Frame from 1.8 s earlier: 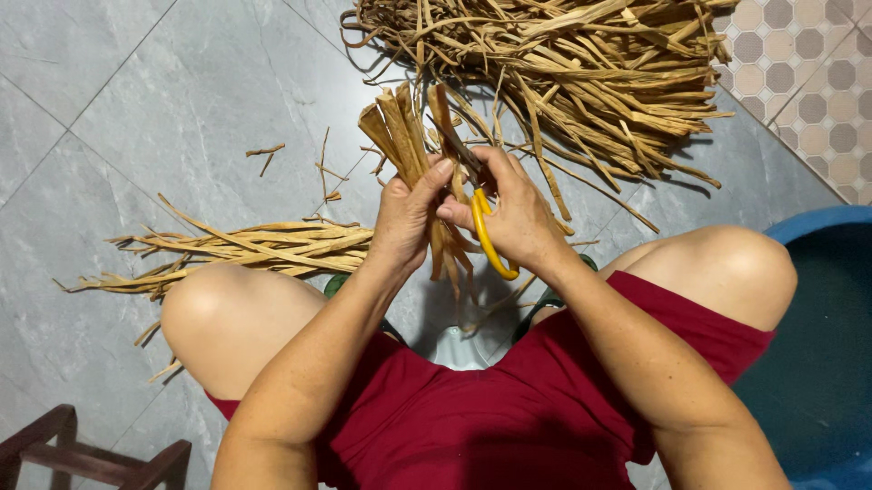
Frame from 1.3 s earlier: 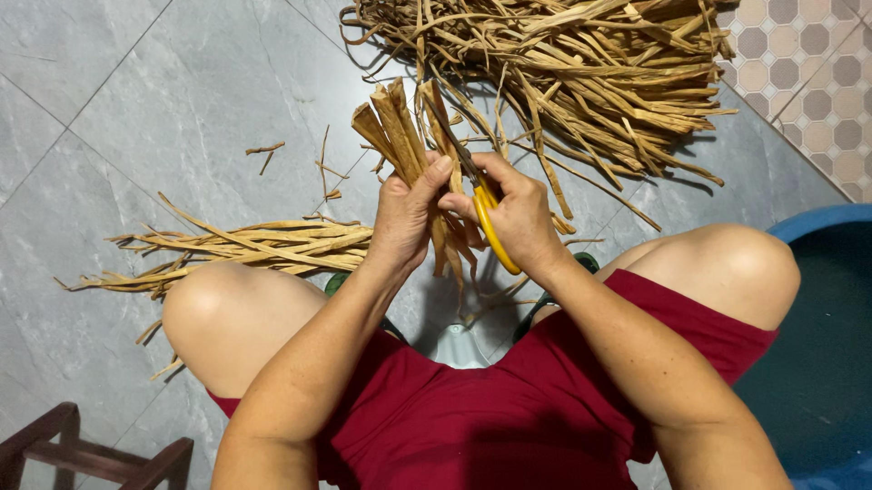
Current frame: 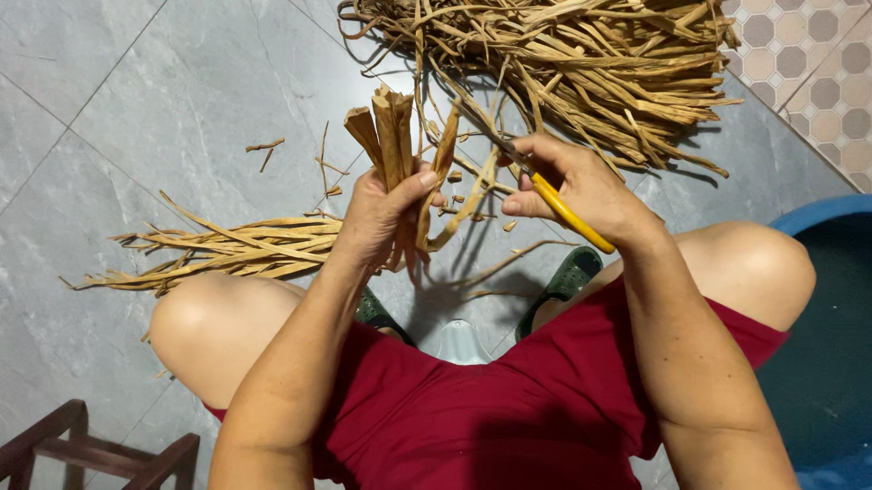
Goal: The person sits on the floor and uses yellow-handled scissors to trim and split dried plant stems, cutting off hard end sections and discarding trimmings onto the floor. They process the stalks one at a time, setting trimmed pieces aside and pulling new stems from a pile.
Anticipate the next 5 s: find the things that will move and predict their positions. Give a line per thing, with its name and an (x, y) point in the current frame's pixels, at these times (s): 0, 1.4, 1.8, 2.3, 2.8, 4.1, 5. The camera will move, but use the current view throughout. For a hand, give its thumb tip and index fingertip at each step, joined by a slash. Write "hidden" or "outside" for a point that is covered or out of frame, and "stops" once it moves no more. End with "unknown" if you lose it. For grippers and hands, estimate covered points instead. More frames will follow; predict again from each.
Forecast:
yellow-handled scissors: (529, 171) (542, 124) (538, 127) (525, 146) (543, 123) (484, 172) (514, 147)
bunch of dried plant stems: (406, 180) (446, 187) (448, 187) (459, 180) (449, 183) (433, 165) (462, 166)
left hand: (430, 175)/(431, 175) (472, 189)/(476, 181) (470, 186)/(485, 192) (484, 190)/(490, 196) (462, 171)/(480, 180) (442, 149)/(456, 154) (492, 190)/(485, 131)
right hand: (504, 210)/(506, 163) (500, 158)/(514, 107) (496, 158)/(511, 113) (481, 166)/(504, 118) (509, 159)/(515, 112) (450, 196)/(469, 150) (475, 166)/(494, 122)

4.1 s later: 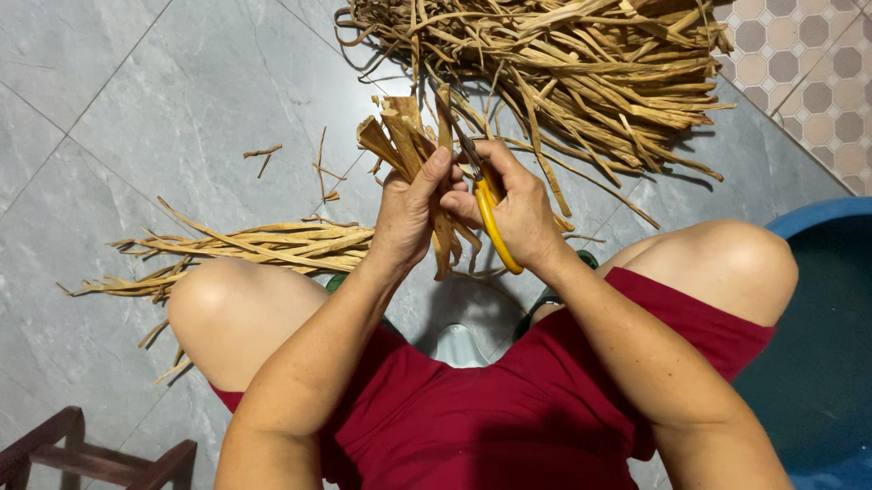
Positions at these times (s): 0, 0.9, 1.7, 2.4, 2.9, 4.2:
yellow-handled scissors: (478, 177) (507, 152) (496, 176) (479, 181) (497, 163) (521, 154)
bunch of dried plant stems: (428, 170) (457, 172) (433, 175) (432, 176) (435, 177) (451, 180)
left hand: (436, 155)/(450, 159) (487, 195)/(479, 136) (450, 159)/(450, 146) (438, 155)/(440, 145) (443, 159)/(450, 150) (480, 177)/(476, 159)
right hand: (444, 201)/(464, 156) (469, 171)/(488, 128) (454, 202)/(490, 132) (439, 213)/(476, 145) (461, 174)/(480, 149) (472, 182)/(504, 130)

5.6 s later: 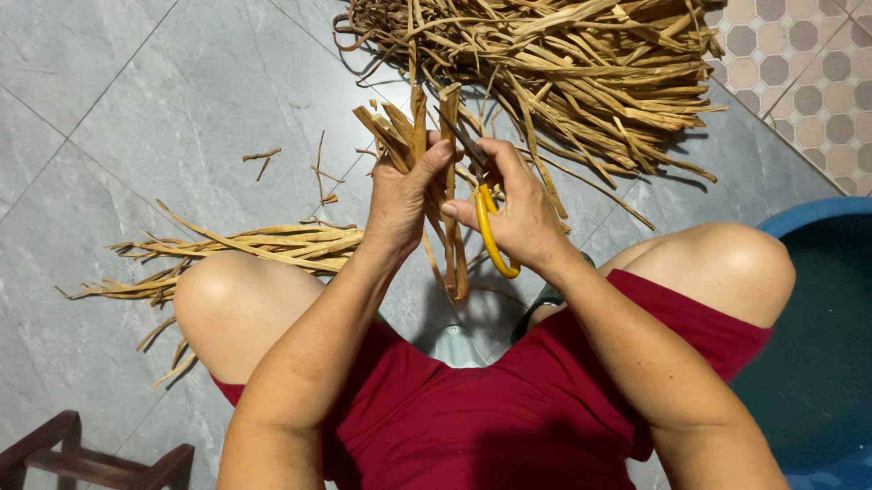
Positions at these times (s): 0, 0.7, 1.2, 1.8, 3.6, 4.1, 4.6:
yellow-handled scissors: (481, 181) (502, 154) (500, 156) (546, 124) (660, 147) (686, 146) (692, 146)
bunch of dried plant stems: (431, 177) (431, 180) (457, 173) (450, 194) (446, 213) (423, 191) (400, 252)
left hand: (442, 148)/(443, 140) (443, 148)/(449, 148) (474, 178)/(456, 135) (438, 139)/(436, 142) (474, 199)/(470, 195) (487, 227)/(485, 228) (454, 292)/(450, 291)
right hand: (445, 210)/(477, 143) (468, 163)/(484, 142) (461, 173)/(486, 128) (500, 151)/(518, 109) (623, 136)/(637, 125) (647, 136)/(661, 129) (648, 142)/(671, 125)

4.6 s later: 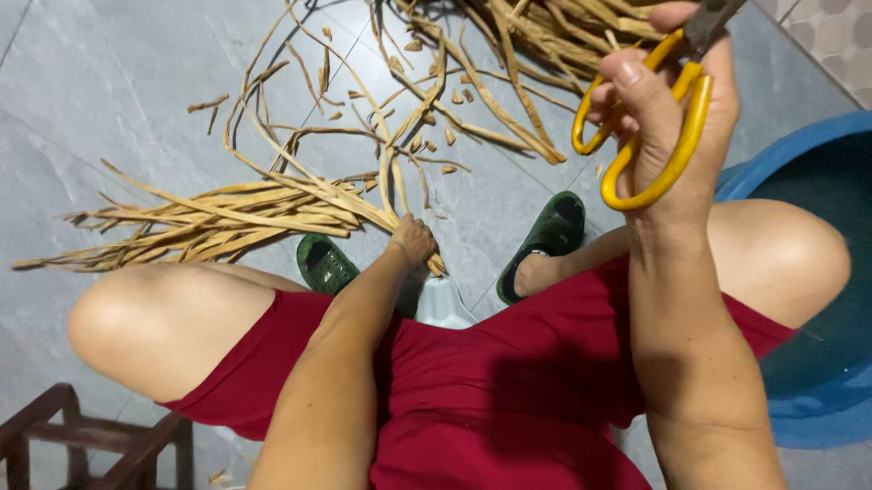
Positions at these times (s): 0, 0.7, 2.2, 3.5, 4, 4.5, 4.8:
yellow-handled scissors: (685, 57) (593, 73) (489, 145) (477, 126) (479, 114) (505, 97) (549, 72)
bunch of dried plant stems: (375, 204) (440, 112) (234, 51) (302, 61) (335, 87) (324, 95) (365, 137)
left hand: (435, 243)/(431, 243) (491, 112)/(504, 97) outside (292, 60)/(347, 67) (340, 103)/(346, 99) (327, 115)/(339, 103) (363, 160)/(358, 149)
right hand: (630, 57)/(660, 31) (521, 98)/(564, 22) (463, 171)/(475, 135) (440, 165)/(462, 73) (439, 156)/(465, 58) (464, 127)/(476, 75) (500, 110)/(515, 38)

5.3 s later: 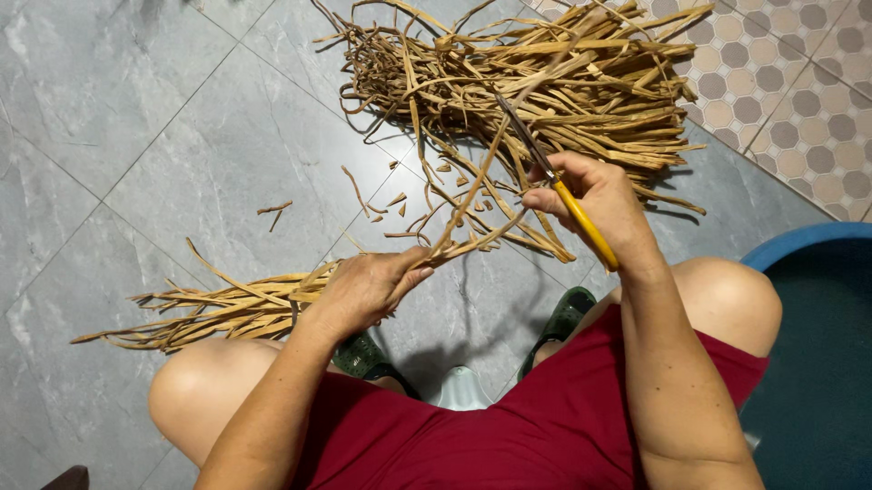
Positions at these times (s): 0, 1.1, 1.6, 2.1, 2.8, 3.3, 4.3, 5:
yellow-handled scissors: (555, 180) (547, 176) (523, 201) (528, 193) (452, 222) (461, 208) (508, 153) (487, 165)
bunch of dried plant stems: (433, 253) (308, 245) (319, 247) (271, 221) (252, 226) (261, 187) (474, 249) (232, 271)
left hand: (427, 272)/(424, 260) (305, 247)/(343, 265) (317, 246)/(352, 264) (267, 227)/(317, 233) (239, 228)/(303, 216) (248, 186)/(302, 163) (490, 287)/(488, 239) (180, 254)/(203, 251)
right hand: (527, 197)/(532, 180) (514, 192)/(518, 160) (488, 225)/(501, 178) (510, 211)/(501, 198) (442, 236)/(435, 231) (434, 243)/(440, 202) (472, 163)/(484, 146) (470, 149)/(473, 146)

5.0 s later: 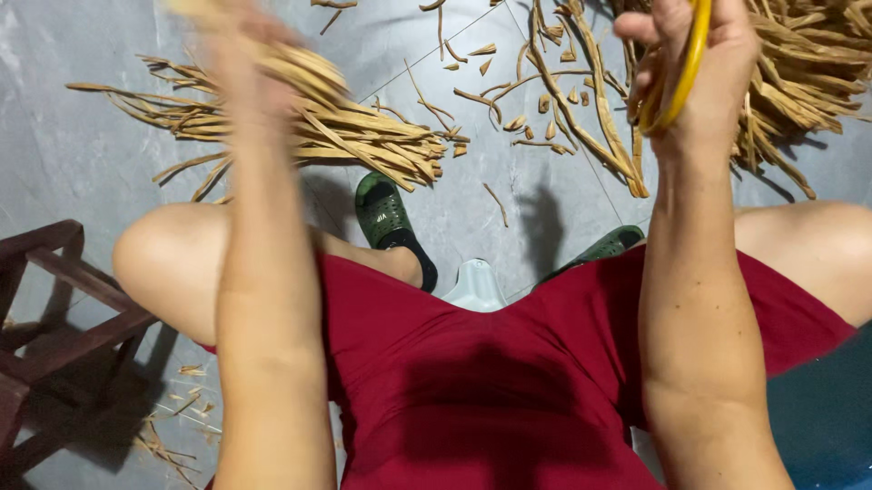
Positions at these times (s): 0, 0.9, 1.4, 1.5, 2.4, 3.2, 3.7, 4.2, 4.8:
yellow-handled scissors: (681, 27) (697, 50) outside outside outside outside outside outside (710, 36)
bunch of dried plant stems: (279, 61) (312, 125) (342, 118) stops
bunch of dried plant stems: (586, 109) (586, 109) (586, 109) (586, 109) (627, 88) (653, 89) (718, 43) outside (569, 159)
left hand: (223, 9)/(251, 18) (370, 114)/(370, 136) (446, 134)/(432, 178) (499, 150)/(472, 162) (619, 164)/(623, 158) (642, 146)/(644, 142) (673, 72)/(710, 56) outside (565, 202)/(568, 203)
right hand: outside (675, 52)/(683, 40) outside outside outside outside outside outside (669, 36)/(695, 16)

